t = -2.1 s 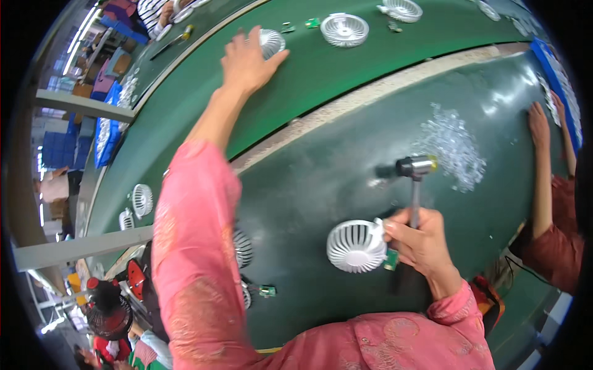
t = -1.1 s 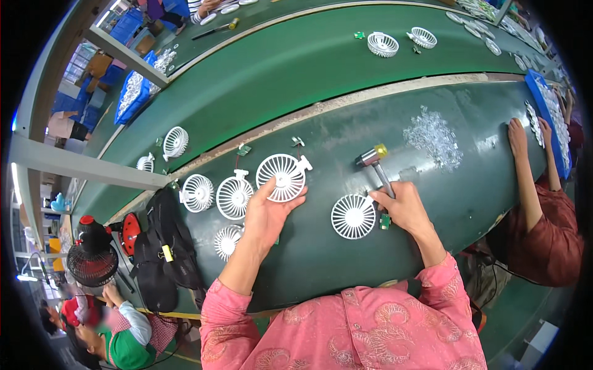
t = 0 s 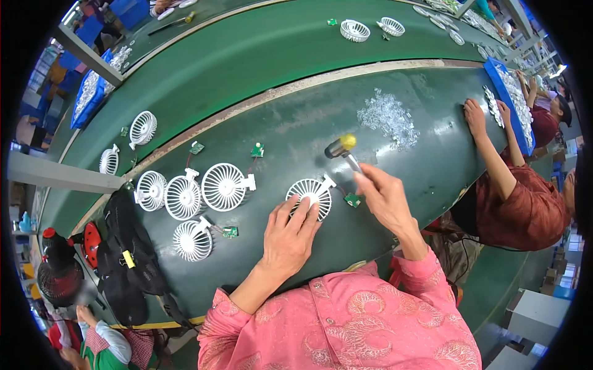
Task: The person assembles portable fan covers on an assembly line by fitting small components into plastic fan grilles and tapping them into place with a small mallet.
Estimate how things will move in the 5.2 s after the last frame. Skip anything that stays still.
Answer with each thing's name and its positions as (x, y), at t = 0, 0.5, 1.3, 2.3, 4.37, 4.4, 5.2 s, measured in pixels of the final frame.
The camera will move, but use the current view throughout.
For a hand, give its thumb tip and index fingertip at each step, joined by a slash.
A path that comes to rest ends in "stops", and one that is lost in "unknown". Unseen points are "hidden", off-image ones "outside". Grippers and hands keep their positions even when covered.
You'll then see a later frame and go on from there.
small mallet with yellow and black head: (351, 160) (380, 158) (391, 136) (350, 175) (359, 178) (357, 177) (362, 181)
white fan grille with circuit board: (309, 200) (303, 205) (302, 211) (315, 225) (309, 30) stops
white fan grille with circuit board: (109, 162) (109, 162) (109, 162) (109, 162) (167, 111) (167, 111) (306, 180)
left hand: (315, 226)/(316, 206) (309, 232)/(311, 213) (318, 226)/(299, 194) (325, 241)/(312, 199) (184, 117)/(162, 105) (184, 114)/(161, 105) (285, 180)/(305, 164)
right hand: (358, 178)/(356, 168) (381, 175)/(379, 180) (381, 159)/(386, 160) (337, 191)/(327, 203) (346, 198)/(343, 195) (345, 198)/(342, 195) (334, 205)/(339, 184)

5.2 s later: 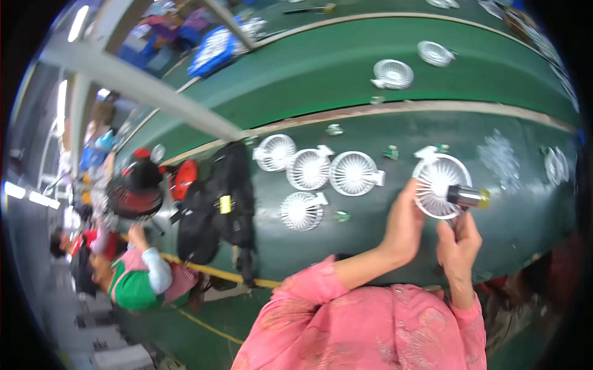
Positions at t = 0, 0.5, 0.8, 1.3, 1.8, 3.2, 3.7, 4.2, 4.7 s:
small mallet with yellow and black head: (465, 207) (483, 177) (461, 177) (447, 173) (440, 167) (426, 207) (426, 232) (457, 206) (431, 192)
white fan grille with circuit board: (442, 186) (462, 192) (454, 207) (445, 208) (442, 205) (413, 193) (405, 202) (406, 223) (404, 218)
left hand: (409, 185)/(427, 177) (425, 242)/(433, 233) (410, 214)/(411, 201) (420, 223)/(426, 234) (424, 225)/(430, 237) (409, 216)/(412, 212) (411, 220)/(416, 223) (405, 231)/(412, 237) (405, 241)/(410, 226)
right hand: (438, 221)/(446, 205) (471, 193)/(465, 187) (458, 191)/(448, 191) (449, 188)/(442, 191) (440, 182)/(438, 194) (430, 233)/(434, 217) (426, 241)/(427, 229) (436, 223)/(437, 220) (432, 209)/(438, 205)

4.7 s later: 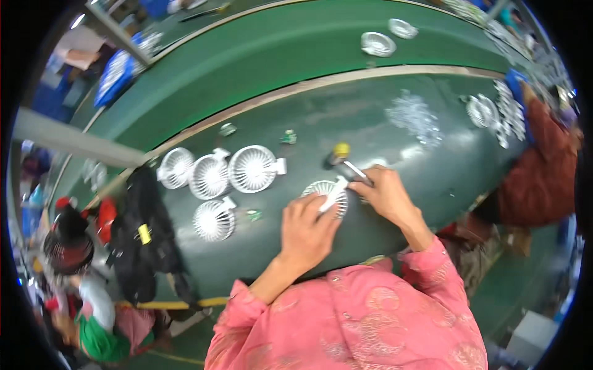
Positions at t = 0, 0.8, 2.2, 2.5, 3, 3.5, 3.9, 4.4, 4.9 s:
small mallet with yellow and black head: (352, 168) (435, 145) (376, 174) (376, 177) (401, 151) (386, 161) (372, 165) (366, 154) (368, 181)
white fan grille with circuit board: (252, 169) (252, 169) (252, 169) (252, 169) (252, 169) (271, 167) (350, 198) (341, 188) (321, 175)
white fan grille with circuit board: (324, 201) (318, 209) (337, 221) (334, 220) (333, 157) (295, 66) stops
left hand: (336, 223)/(336, 207) (326, 231)/(330, 216) (349, 239)/(345, 199) (347, 236)/(340, 197) (334, 167)/(324, 144) (292, 192)/(292, 177) (344, 232)/(347, 217) (332, 214)/(337, 202) (323, 201)/(324, 193)
right hand: (357, 185)/(364, 180) (424, 157)/(426, 159) (368, 191)/(358, 201) (365, 197)/(354, 198) (382, 168)/(380, 163) (376, 177)/(371, 176) (371, 182)/(366, 186) (357, 173)/(355, 183) (350, 199)/(350, 202)

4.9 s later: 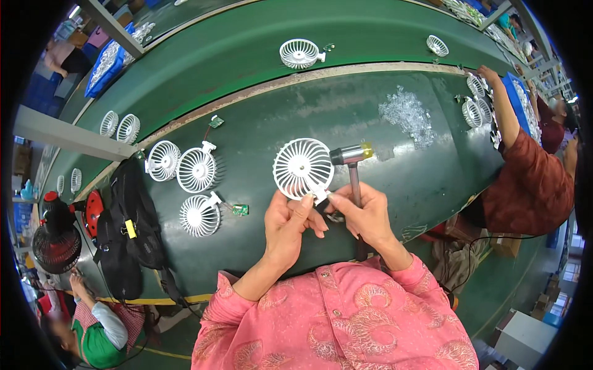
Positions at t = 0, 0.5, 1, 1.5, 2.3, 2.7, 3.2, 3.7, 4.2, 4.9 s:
small mallet with yellow and black head: (354, 176) (341, 204) (324, 222) (323, 235) (313, 207) (297, 215) (299, 224) (316, 224) (369, 141) (384, 157)
white fan grille with circuit board: (304, 169) (307, 171) (302, 170) (328, 177) (299, 170) (294, 172) (303, 180) (321, 182) (321, 187) (317, 187)
left hand: (306, 196)/(307, 188) (305, 200)/(314, 188) (316, 210)/(302, 181) (316, 221)/(284, 178) (298, 206)/(278, 177) (296, 206)/(279, 178) (298, 211)/(278, 183) (313, 214)/(305, 190) (329, 226)/(325, 202) (322, 214)/(329, 202)
right hand: (335, 195)/(335, 198) (334, 221)/(331, 214) (334, 230)/(326, 208) (337, 227)/(328, 206) (317, 221)/(321, 194) (314, 224)/(322, 192) (322, 231)/(316, 209) (333, 230)/(327, 210) (349, 172)/(349, 174) (387, 178)/(384, 162)

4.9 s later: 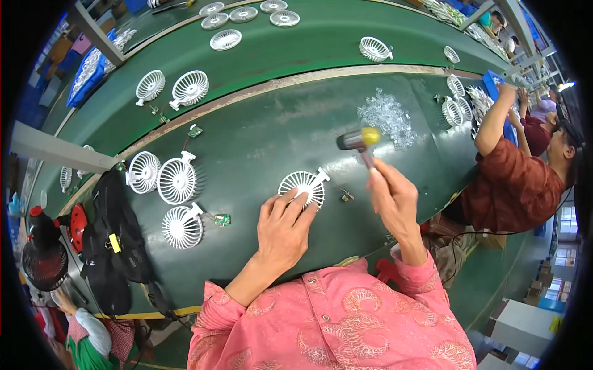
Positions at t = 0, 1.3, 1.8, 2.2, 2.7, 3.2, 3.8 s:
small mallet with yellow and black head: (366, 157) (357, 149) (338, 169) (343, 167) (343, 171) (344, 172) (361, 159)
white fan grille with circuit board: (301, 191) (302, 203) (318, 209) (321, 209) (323, 208) (319, 199) (333, 187)
left hand: (308, 218)/(314, 206) (309, 225)/(294, 188) (318, 234)/(307, 193) (318, 232)/(306, 192) (318, 231)/(306, 190) (316, 228)/(305, 187) (320, 224)/(293, 176)
right hand: (370, 178)/(366, 162) (346, 173)/(345, 171) (331, 184)/(324, 194) (332, 182)/(324, 191) (331, 186)/(324, 195) (329, 195)/(323, 193) (339, 187)/(334, 182)

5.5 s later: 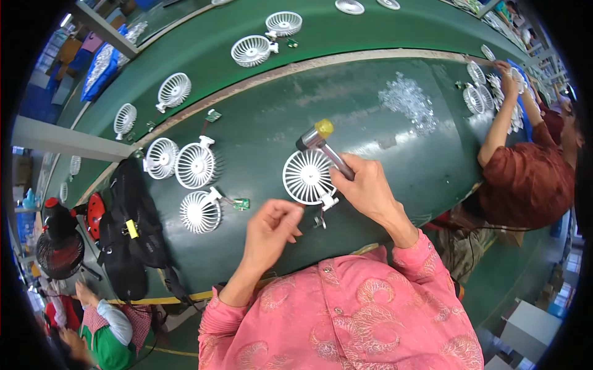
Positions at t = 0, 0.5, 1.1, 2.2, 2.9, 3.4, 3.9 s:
small mallet with yellow and black head: (331, 154) (344, 159) (333, 183) (343, 185) (333, 198) (357, 174) (351, 146)
white fan grille with circuit board: (309, 177) (315, 176) (299, 156) (312, 169) (322, 160) (340, 156) (322, 182)
white fan grille with circuit board: (174, 91) (174, 91) (174, 91) (174, 91) (174, 91) (174, 91) (263, 61)
left hand: (306, 219)/(306, 210) (321, 195)/(331, 190) (301, 178)/(315, 174) (310, 189)/(322, 189) (317, 194)/(321, 186) (319, 148)/(309, 160) (257, 80)/(258, 75)
right hand: (336, 175)/(335, 163) (343, 174)/(342, 156) (329, 203)/(326, 189) (348, 205)/(348, 197) (344, 208)/(341, 194) (354, 183)/(358, 172) (342, 168)/(345, 175)

